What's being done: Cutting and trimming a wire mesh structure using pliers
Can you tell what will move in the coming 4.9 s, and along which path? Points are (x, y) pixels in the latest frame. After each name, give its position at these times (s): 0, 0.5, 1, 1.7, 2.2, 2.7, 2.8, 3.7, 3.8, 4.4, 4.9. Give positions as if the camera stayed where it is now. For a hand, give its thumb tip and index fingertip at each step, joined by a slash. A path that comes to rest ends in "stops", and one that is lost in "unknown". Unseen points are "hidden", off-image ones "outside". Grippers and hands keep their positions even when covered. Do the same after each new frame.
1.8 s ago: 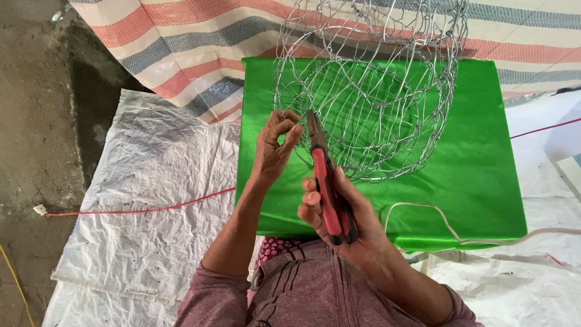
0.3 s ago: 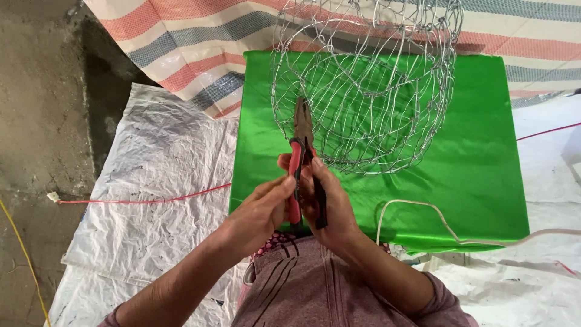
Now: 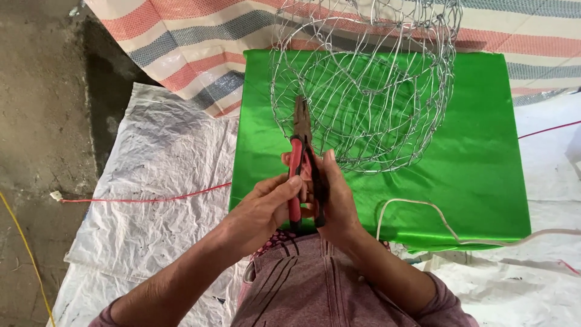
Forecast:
red and black pliers: (301, 154) (297, 153) (298, 151) (297, 151) (301, 152) (300, 153) (300, 152) (300, 150) (301, 153) (294, 169) (314, 165)
left hand: (298, 176)/(304, 180) (287, 172)/(296, 186) (290, 173)/(298, 174) (292, 154)/(315, 162) (299, 163)/(324, 166) (297, 158)/(332, 183) (310, 184)/(322, 159) (313, 178)/(318, 167) (320, 180)/(324, 172) (295, 200)/(308, 195) (251, 142)/(257, 140)
right hand: (331, 150)/(291, 155) (312, 163)/(299, 149) (306, 159)/(290, 156) (333, 153)/(339, 126) (340, 140)/(351, 118) (343, 140)/(344, 125) (345, 140)/(345, 124) (343, 137)/(342, 120) (339, 143)/(338, 127) (301, 193)/(287, 185) (321, 178)/(312, 170)

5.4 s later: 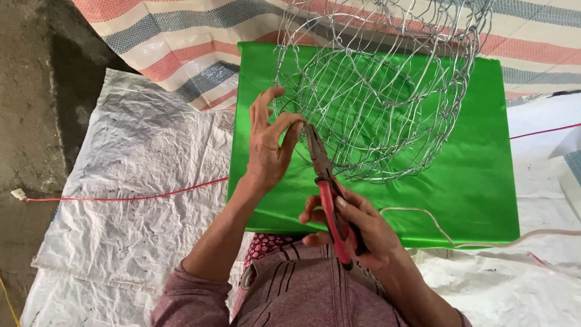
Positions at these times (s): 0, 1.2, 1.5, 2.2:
red and black pliers: (328, 186) (324, 173) stops
right hand: (339, 202)/(319, 188) (333, 192)/(319, 174) (347, 180)/(318, 174) (338, 184)/(315, 183)

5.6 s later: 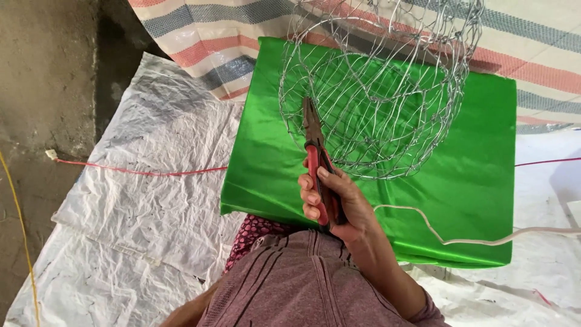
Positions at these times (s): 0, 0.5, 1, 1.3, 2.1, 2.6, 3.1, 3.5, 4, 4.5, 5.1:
red and black pliers: (316, 156) (310, 157) (307, 158) (312, 158) (308, 154) (306, 153) (311, 148) (307, 147) (304, 149) (300, 153) (295, 136)
wire mesh basket: (377, 84) (377, 84) (377, 84) (377, 84) (356, 69) (357, 70) (361, 71) stops
right hand: (321, 172)/(304, 163) (315, 172)/(298, 162) (312, 174)/(296, 165) (314, 175)/(297, 164) (315, 161)/(305, 166) (315, 162)/(296, 159) (323, 163)/(301, 150) (314, 163)/(294, 150) (310, 161)/(291, 152) (304, 171)/(295, 158) (300, 153)/(292, 144)

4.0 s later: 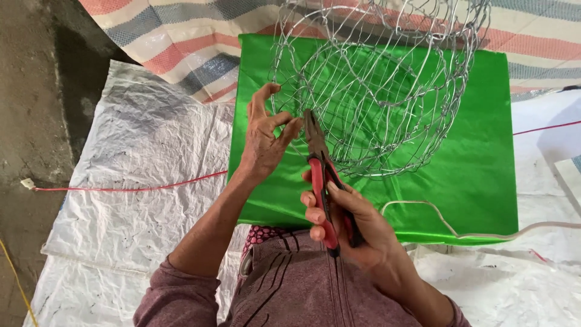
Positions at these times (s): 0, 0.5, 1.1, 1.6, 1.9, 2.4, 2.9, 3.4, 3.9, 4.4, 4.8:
red and black pliers: (321, 171) (317, 176) (310, 158) (307, 155) (310, 149) (310, 154) (306, 155) (306, 155) (306, 158) (308, 169) (310, 155)
left hand: (305, 123)/(297, 133) (289, 104)/(291, 93) (290, 102)/(294, 110) (294, 107)/(295, 106) (295, 106)/(299, 109) (295, 100)/(295, 114) (297, 100)/(297, 116) (295, 104)/(295, 122) (297, 104)/(295, 122) (281, 93)/(290, 83) (286, 99)/(297, 91)
right hand: (331, 185)/(306, 175) (327, 197)/(312, 181) (318, 175)/(307, 166) (315, 166)/(285, 161) (317, 161)/(293, 157) (315, 167)/(291, 151) (313, 167)/(291, 154) (312, 168)/(287, 153) (307, 171)/(288, 158) (318, 181)/(306, 179) (319, 168)/(306, 163)

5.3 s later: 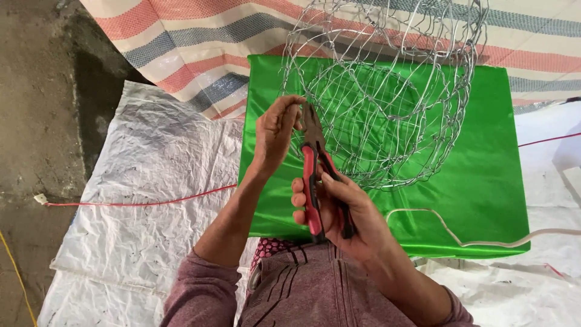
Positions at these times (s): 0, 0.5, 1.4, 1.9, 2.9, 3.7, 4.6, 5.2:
red and black pliers: (317, 162) (312, 154) (313, 152) (310, 153) (293, 185) (351, 173) (344, 164) (342, 159)
left hand: (294, 108)/(305, 103) (294, 107)/(305, 106) (293, 105)/(304, 101) (293, 104)/(302, 104) (278, 117)/(287, 114) (323, 101)/(323, 86) (322, 113)/(323, 107) (317, 111)/(323, 104)
right hand: (327, 176)/(312, 170) (320, 168)/(306, 163) (321, 163)/(308, 158) (313, 165)/(305, 164) (302, 196)/(288, 195) (359, 195)/(338, 177) (357, 183)/(333, 158) (353, 172)/(336, 167)

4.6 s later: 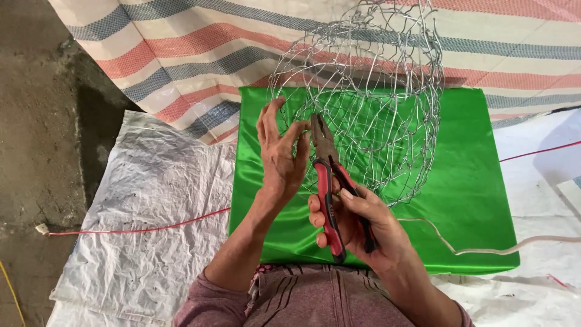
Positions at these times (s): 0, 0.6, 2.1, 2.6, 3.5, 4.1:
red and black pliers: (330, 177) (328, 173) (323, 161) (323, 159) (323, 159) (317, 159)
left hand: (308, 133)/(310, 127) (304, 131)/(309, 124) (300, 112)/(303, 113) (301, 111)/(304, 126) stops
right hand: (343, 195)/(320, 172) (339, 185)/(324, 181) (337, 171)/(320, 172) (337, 169)/(318, 167) stops

